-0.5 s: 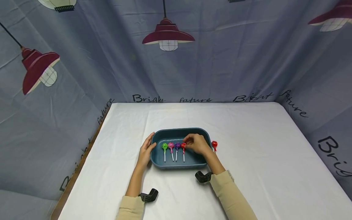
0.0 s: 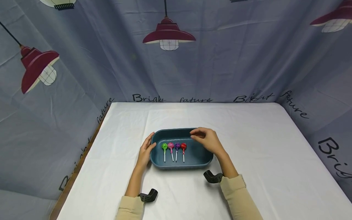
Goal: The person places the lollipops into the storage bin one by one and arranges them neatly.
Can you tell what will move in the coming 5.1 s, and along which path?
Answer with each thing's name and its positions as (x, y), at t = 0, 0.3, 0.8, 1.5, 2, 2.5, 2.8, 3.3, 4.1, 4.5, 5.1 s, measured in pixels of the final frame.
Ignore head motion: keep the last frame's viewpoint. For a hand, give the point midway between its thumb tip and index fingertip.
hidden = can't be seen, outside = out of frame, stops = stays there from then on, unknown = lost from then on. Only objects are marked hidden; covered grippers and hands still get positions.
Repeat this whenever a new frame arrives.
red lollipop with white stick: (215, 147) (215, 147) (215, 147) (214, 148) (216, 153) (222, 155) (222, 153) (207, 148) (187, 146) (188, 145) (190, 148)
right hand: (196, 135) (213, 131) (220, 140) (218, 145) (219, 150) (225, 152) (224, 149) (211, 143) (191, 141) (192, 141) (194, 143)

